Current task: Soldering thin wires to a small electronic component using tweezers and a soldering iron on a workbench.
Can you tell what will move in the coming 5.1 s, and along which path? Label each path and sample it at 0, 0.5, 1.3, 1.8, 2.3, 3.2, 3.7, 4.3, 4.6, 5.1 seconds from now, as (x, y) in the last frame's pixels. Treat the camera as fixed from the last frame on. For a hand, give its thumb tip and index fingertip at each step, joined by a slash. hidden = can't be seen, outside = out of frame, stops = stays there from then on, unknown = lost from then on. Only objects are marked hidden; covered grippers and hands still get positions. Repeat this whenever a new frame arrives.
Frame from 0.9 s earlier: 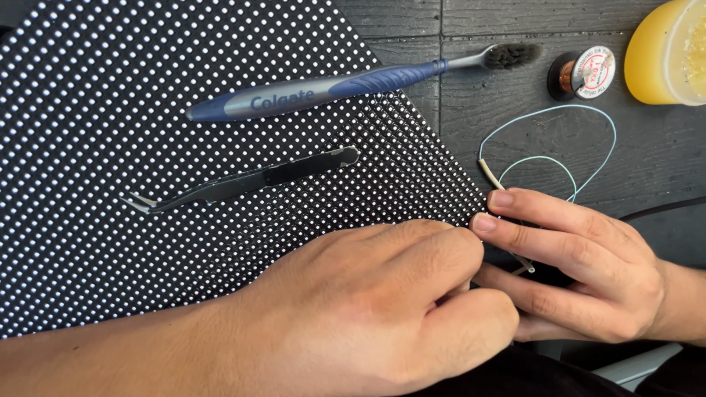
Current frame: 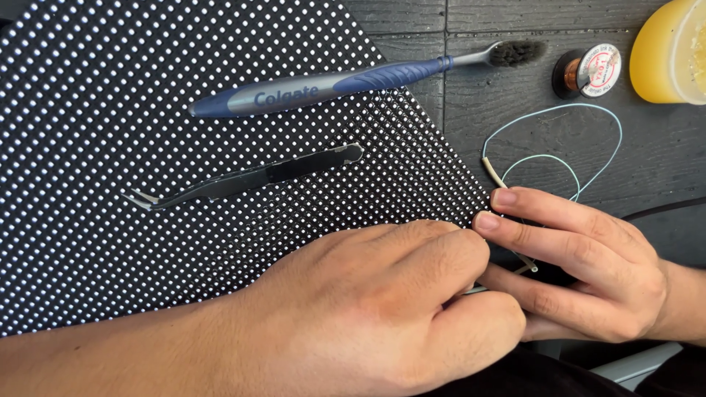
silver tweezers: hidden hidden hidden hidden hidden hidden hidden (419, 299) (432, 283) (470, 331)
left hand: (454, 309)/(445, 323) (470, 310)/(424, 315) (454, 306)/(442, 321) (460, 310)/(433, 315) (463, 308)/(430, 315) (466, 310)/(429, 316) (461, 310)/(432, 312) (474, 284)/(473, 306) (485, 285)/(499, 281) (504, 289)/(520, 305)
right hand: (508, 322)/(483, 261) (507, 322)/(483, 260) (507, 319)/(483, 260) (511, 327)/(483, 260) (508, 325)/(483, 260) (506, 319)/(482, 260) (501, 328)/(483, 260) (501, 344)/(492, 267) (519, 357)/(506, 280) (546, 369)/(529, 298)

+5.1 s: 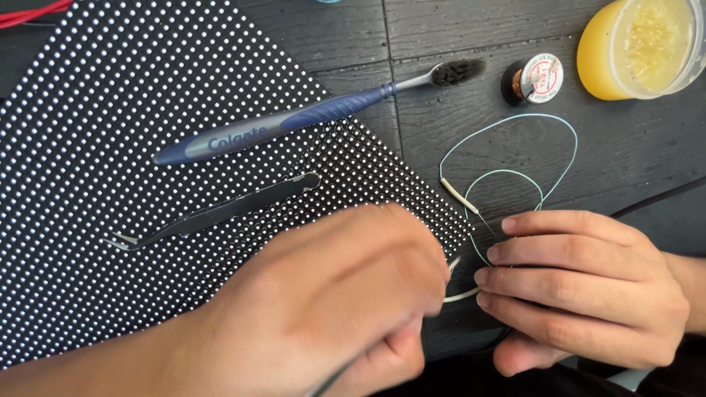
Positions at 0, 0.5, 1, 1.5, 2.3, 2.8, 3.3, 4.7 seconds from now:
silver tweezers: (381, 336) hidden hidden hidden hidden (501, 348) (502, 378) (429, 244)
thin light-blue wire with cream sleeves: (511, 171) (511, 171) (511, 171) (511, 171) (511, 171) (511, 171) (511, 171) (604, 252)
left hand: (416, 295)/(420, 309) (437, 315)/(420, 349) (444, 307)/(427, 347) (458, 310)/(441, 348) (475, 328)/(451, 354) (448, 377)/(489, 362) (488, 396)/(521, 371) (414, 252)/(502, 234)
right hand: (499, 369)/(482, 301) (508, 360)/(494, 296) (510, 358)/(497, 292) (512, 356)/(500, 292) (511, 357)/(500, 292) (509, 354)/(497, 315) (545, 366)/(559, 331) outside

